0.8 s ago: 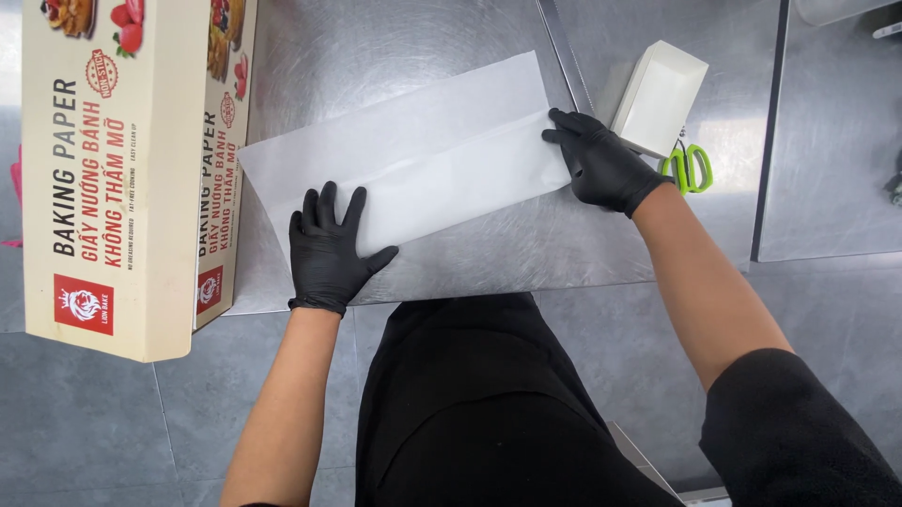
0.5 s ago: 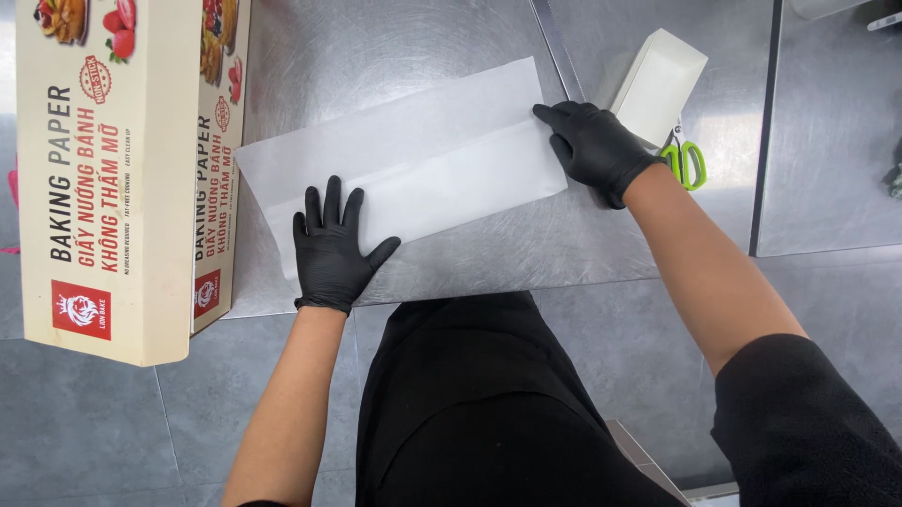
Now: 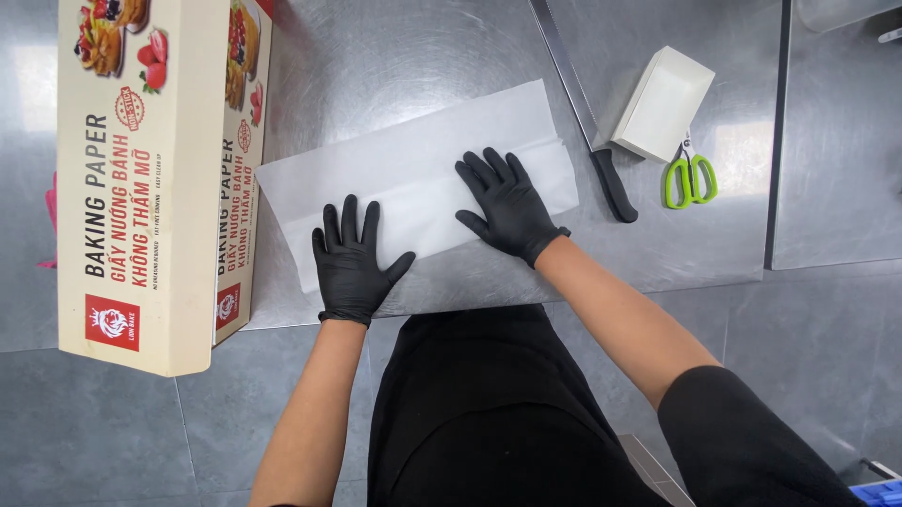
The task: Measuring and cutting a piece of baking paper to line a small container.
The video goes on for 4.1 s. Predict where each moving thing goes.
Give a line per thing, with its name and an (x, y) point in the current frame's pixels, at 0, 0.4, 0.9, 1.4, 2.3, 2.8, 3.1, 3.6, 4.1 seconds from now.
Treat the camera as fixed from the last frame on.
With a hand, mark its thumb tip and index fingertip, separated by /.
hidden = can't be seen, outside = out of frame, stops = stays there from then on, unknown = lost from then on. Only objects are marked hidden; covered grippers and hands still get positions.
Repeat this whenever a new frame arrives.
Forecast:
white baking paper sheet: (423, 183) (421, 179) (424, 179) (430, 183) (416, 185) (422, 175) (426, 169) (489, 190) (470, 191)
left hand: (412, 256)/(370, 202) (409, 249)/(370, 200) (413, 238)/(372, 197) (393, 245)/(375, 199) (349, 256)/(301, 219) (378, 247)/(331, 199) (369, 235)/(354, 228) (484, 345)/(479, 305) (395, 258)/(379, 215)
right hand: (458, 215)/(461, 163) (468, 215)/(471, 167) (502, 203)/(508, 157) (398, 277)/(389, 231) (532, 201)/(546, 157) (551, 243)/(544, 226) (519, 256)/(500, 249) (521, 267)/(510, 272) (531, 279)/(521, 282)

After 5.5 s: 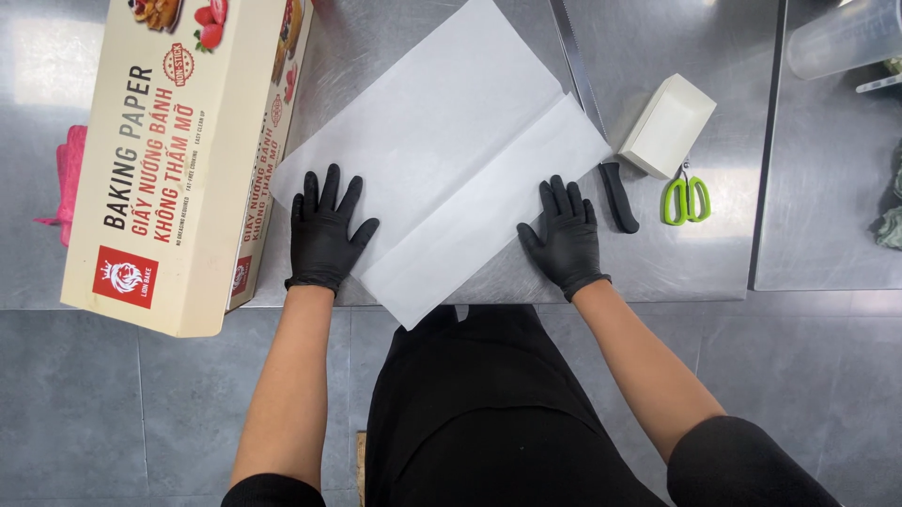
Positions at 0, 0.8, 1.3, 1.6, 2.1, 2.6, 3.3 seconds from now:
left hand: (375, 222)/(357, 178) (390, 308)/(401, 312) (398, 312)/(402, 321) (400, 313)/(406, 322) (359, 290)/(358, 301) (336, 261)/(328, 268) (383, 292)/(361, 255)
right hand: (520, 227)/(549, 184) (524, 226)/(550, 182) (524, 234)/(549, 189) (526, 234)/(550, 189) (513, 244)/(536, 202) (513, 261)/(529, 223) (516, 260)/(530, 223)

